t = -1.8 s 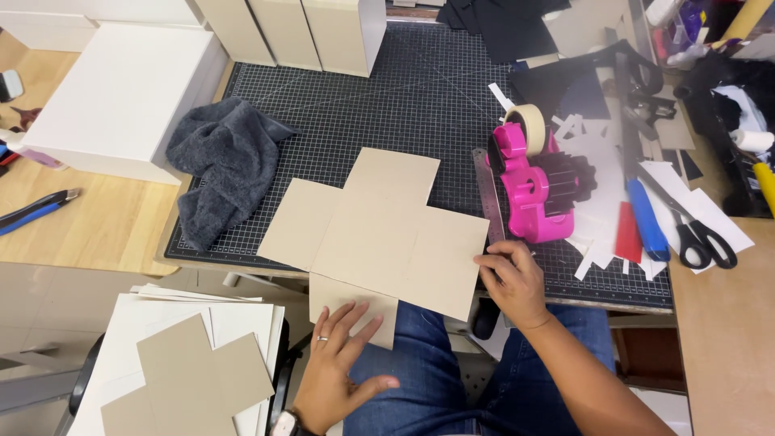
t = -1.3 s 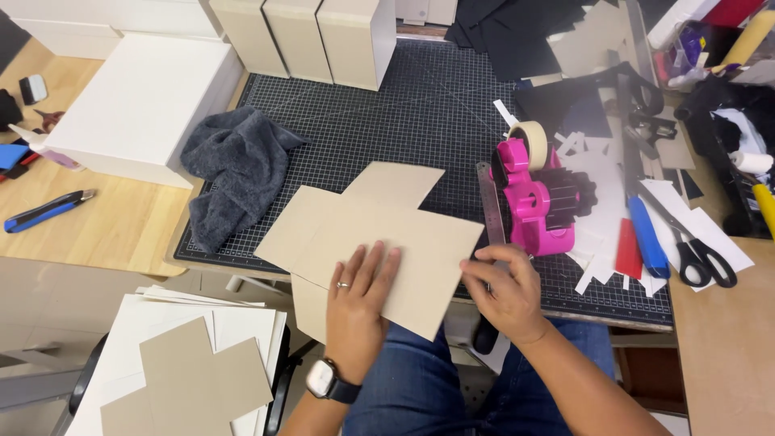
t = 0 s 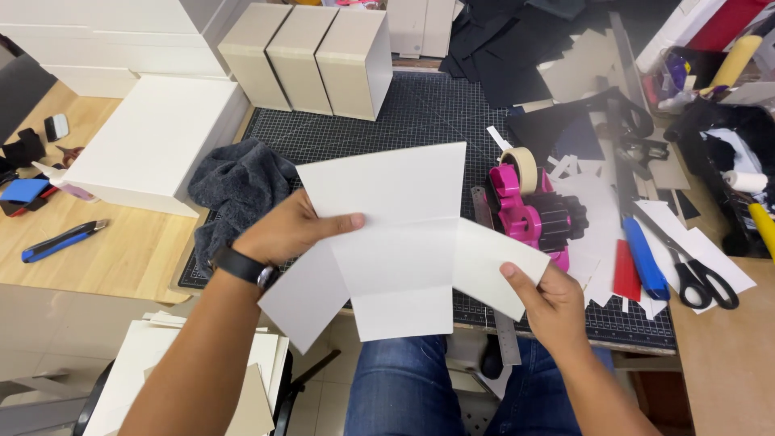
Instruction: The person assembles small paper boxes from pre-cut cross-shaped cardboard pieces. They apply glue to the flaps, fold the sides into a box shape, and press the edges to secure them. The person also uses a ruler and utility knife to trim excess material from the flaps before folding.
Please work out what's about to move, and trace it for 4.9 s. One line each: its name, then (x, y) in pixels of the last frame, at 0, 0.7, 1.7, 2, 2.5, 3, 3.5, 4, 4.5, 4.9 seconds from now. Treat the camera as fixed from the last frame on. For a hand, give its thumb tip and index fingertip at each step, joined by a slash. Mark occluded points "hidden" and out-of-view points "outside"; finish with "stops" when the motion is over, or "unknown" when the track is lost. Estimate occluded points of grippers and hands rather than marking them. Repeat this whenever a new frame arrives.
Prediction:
cross-shaped cardboard box blank, tan and white: (397, 252) (393, 249) (380, 251) (384, 251) (384, 251) (388, 248) (382, 247) (376, 249) (359, 244) (358, 256)
left hand: (365, 223)/(368, 209) (377, 222)/(385, 210) (402, 290)/(435, 247) (399, 292)/(435, 249) (390, 293)/(435, 250) (395, 228)/(408, 194) (373, 217)/(361, 227) (375, 329)/(377, 319) (344, 325)/(310, 314) (307, 316)/(312, 308)
right hand: (508, 270)/(503, 255) (447, 294)/(458, 259) (424, 309)/(449, 263) (423, 312)/(449, 263) (424, 312)/(449, 264) (432, 300)/(451, 251) (426, 305)/(446, 256) (418, 298)/(447, 248) (417, 274)/(442, 251) (423, 289)/(429, 289)

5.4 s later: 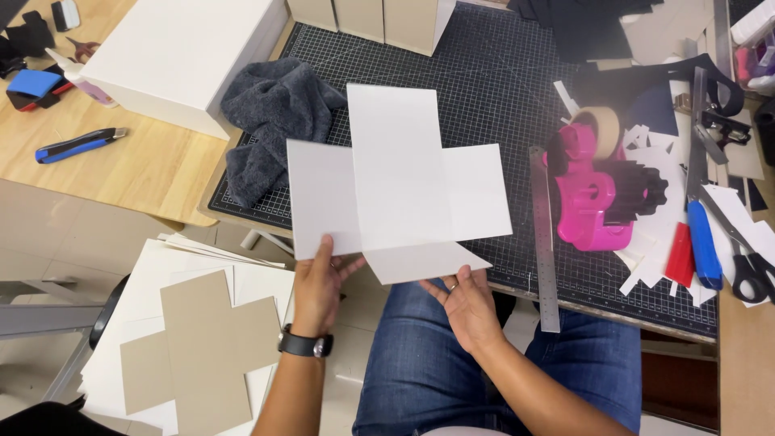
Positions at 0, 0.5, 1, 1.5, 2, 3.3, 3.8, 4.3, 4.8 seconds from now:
cross-shaped cardboard box blank, tan and white: (402, 191) (397, 174) (410, 158) (408, 154) (455, 181) (464, 191) (457, 197) (468, 190) (485, 157)
left hand: (327, 237)/(340, 233) (350, 152)/(364, 145) (384, 134)/(396, 120) (450, 115)/(446, 36) (481, 156)/(503, 153) (452, 241)/(502, 203) (458, 246)/(507, 207) (490, 185)/(519, 156) (545, 99)/(558, 69)
right hand: (465, 269)/(463, 255) (472, 296)/(469, 283) (461, 131)/(508, 48) (501, 119)/(507, 96) (508, 255)/(530, 213) (466, 271)/(530, 200) (463, 272)/(529, 200) (479, 278)/(538, 192) (537, 261)/(572, 166)

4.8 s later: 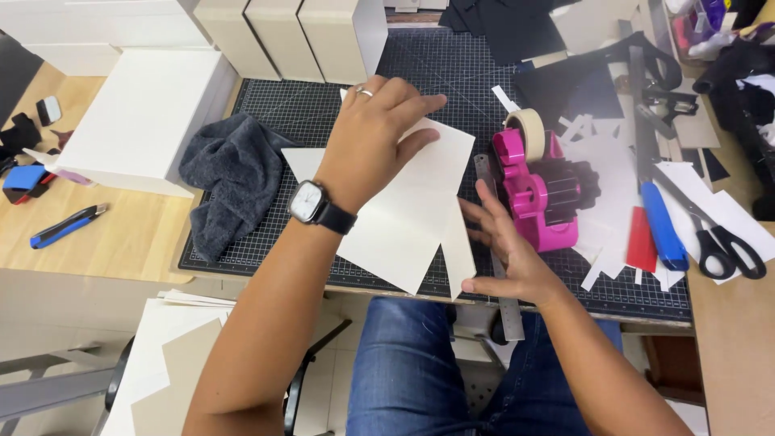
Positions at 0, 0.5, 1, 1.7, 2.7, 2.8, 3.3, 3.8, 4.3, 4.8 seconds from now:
cross-shaped cardboard box blank, tan and white: (394, 194) (382, 215) (371, 189) (372, 264) (371, 265) (372, 266) (369, 266) stops
left hand: (436, 132)/(440, 102) (411, 166)/(408, 165) (380, 201)/(399, 188) (366, 367)/(378, 355) (368, 367)/(382, 355) (369, 366)/(381, 355) (369, 367)/(380, 353) (359, 369)/(370, 355) stops
right hand: (465, 285)/(483, 186) (465, 266)/(484, 211) (467, 235)/(470, 204) (475, 280)/(447, 277) (477, 278)/(449, 276) (477, 278)/(449, 276) (475, 276)/(446, 274) (468, 277)/(440, 272) stops

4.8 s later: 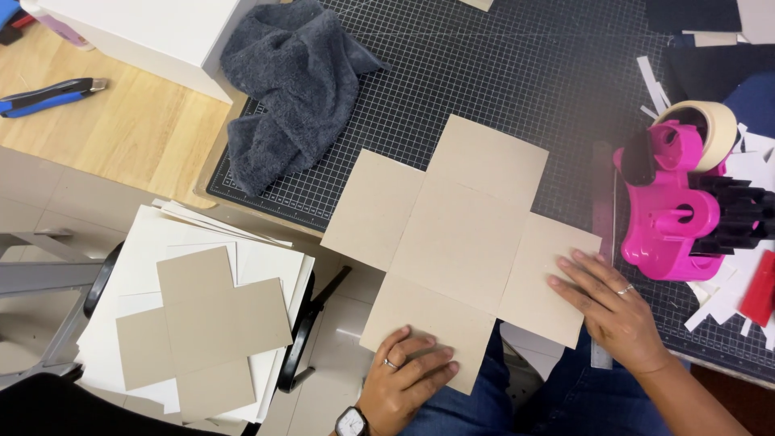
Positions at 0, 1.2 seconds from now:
cross-shaped cardboard box blank, tan and white: (460, 245) (627, 156)
left hand: (442, 371)/(457, 362) outside
right hand: (586, 294)/(552, 279) (756, 265)/(752, 225)

